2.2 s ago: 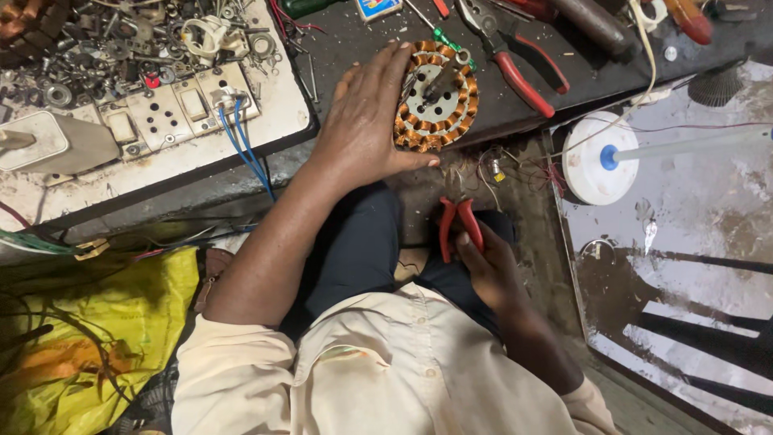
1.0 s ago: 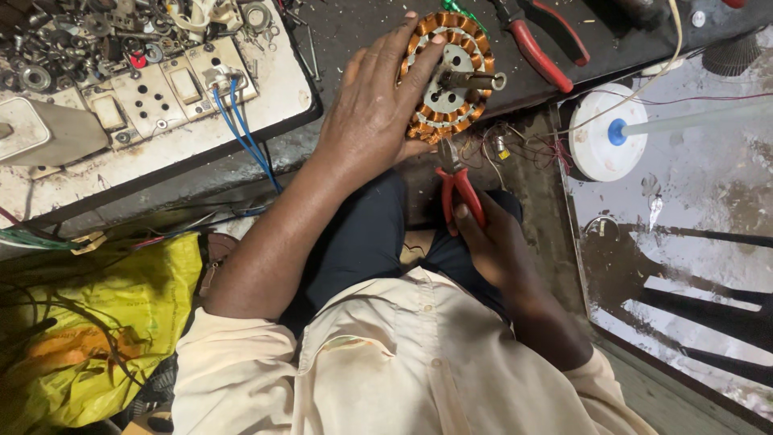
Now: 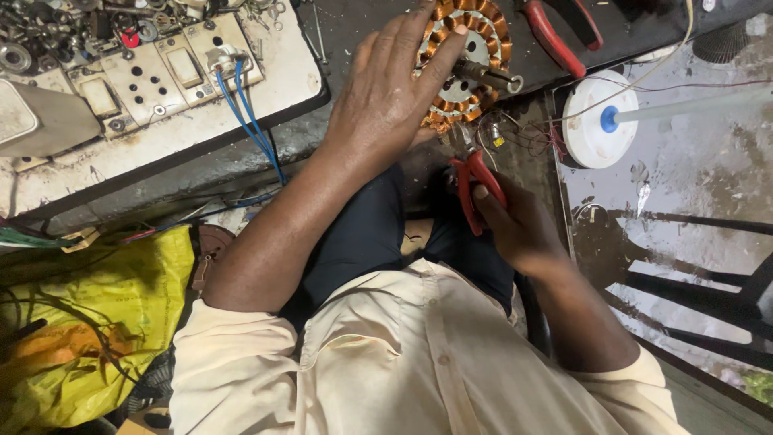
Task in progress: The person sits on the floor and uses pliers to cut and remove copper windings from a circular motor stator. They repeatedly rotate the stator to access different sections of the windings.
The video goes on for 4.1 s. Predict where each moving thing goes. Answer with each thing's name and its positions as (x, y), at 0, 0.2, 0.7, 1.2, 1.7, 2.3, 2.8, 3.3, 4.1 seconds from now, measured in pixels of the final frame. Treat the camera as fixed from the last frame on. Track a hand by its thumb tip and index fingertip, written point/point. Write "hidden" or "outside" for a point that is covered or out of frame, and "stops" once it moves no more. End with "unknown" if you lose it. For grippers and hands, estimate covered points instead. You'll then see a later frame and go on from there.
red-handled cutting pliers: (475, 176) (473, 178) (464, 180) (451, 175) (451, 166) (472, 165) (452, 159) (455, 151) (484, 207)
left hand: (438, 130)/(461, 34) (436, 125)/(461, 34) (435, 132)/(456, 32) (431, 144)/(438, 29) (435, 147)/(439, 30) (447, 145)/(432, 31) (434, 130)/(436, 38) (437, 128)/(431, 41) (455, 82)/outside
right hand: (479, 192)/(465, 171) (478, 191)/(464, 177) (456, 196)/(446, 198) (439, 187)/(442, 167) (440, 165)/(442, 147) (453, 187)/(453, 171) (432, 169)/(438, 157) (436, 158)/(445, 139) (479, 225)/(469, 217)

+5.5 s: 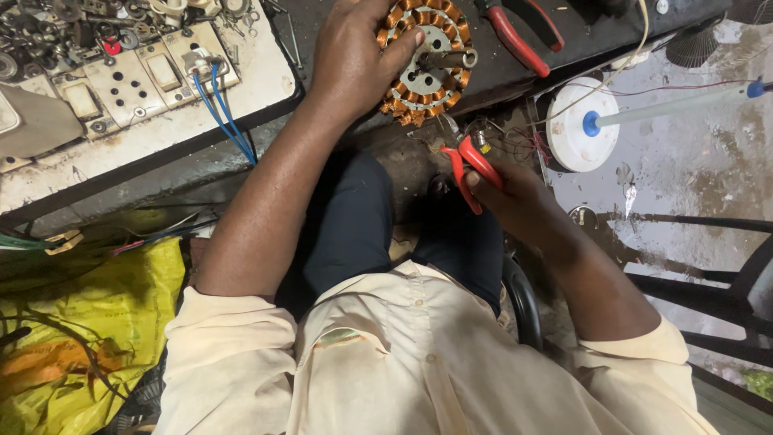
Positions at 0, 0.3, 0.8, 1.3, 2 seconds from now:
red-handled cutting pliers: (469, 161) (469, 161) (474, 159) (467, 158) (438, 150)
left hand: (419, 35)/outside (420, 35)/(403, 7) (422, 37)/(404, 13) (424, 34)/(404, 12) (418, 31)/(402, 19)
right hand: (471, 181)/(475, 188) (470, 178)/(465, 185) (480, 168)/(465, 180) (461, 178)/(455, 182) (429, 174)/(419, 160)

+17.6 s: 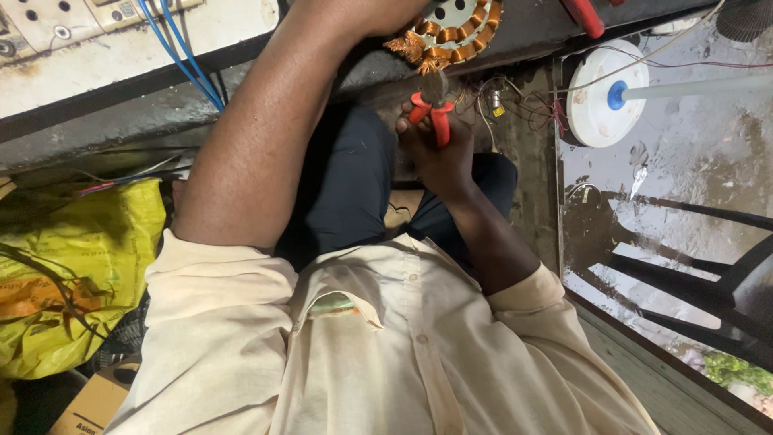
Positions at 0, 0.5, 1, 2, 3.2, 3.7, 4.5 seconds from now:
copper-wound motor stator with shaft: hidden hidden (440, 8) outside outside outside outside
red-handled cutting pliers: (432, 114) (421, 121) (429, 168) (454, 133) (452, 128) (431, 127) (432, 117)
right hand: (401, 126)/(405, 111) (407, 130)/(401, 115) (422, 185)/(419, 175) (449, 158)/(455, 129) (461, 153)/(439, 135) (434, 148)/(419, 136) (434, 146)/(421, 130)

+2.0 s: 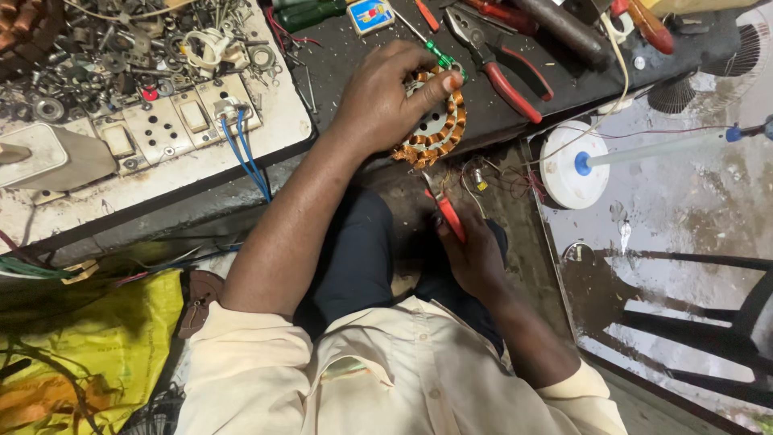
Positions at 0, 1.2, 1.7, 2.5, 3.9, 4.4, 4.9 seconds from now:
copper-wound motor stator with shaft: (423, 114) (425, 117) (425, 118) (426, 113) (480, 45) (437, 118) (445, 127)
red-handled cutting pliers: (444, 209) (443, 205) (426, 206) (426, 198) (457, 167) (422, 226) (414, 241)
left hand: (453, 85)/(427, 65) (453, 93)/(429, 59) (447, 95)/(423, 58) (444, 84)/(430, 48) (502, 20)/outside (462, 102)/(457, 54) (458, 116)/(456, 53)
right hand: (442, 229)/(445, 206) (452, 224)/(433, 212) (430, 222)/(417, 213) (430, 220)/(418, 208) (450, 203)/(439, 188) (426, 252)/(413, 238) (421, 261)/(406, 245)

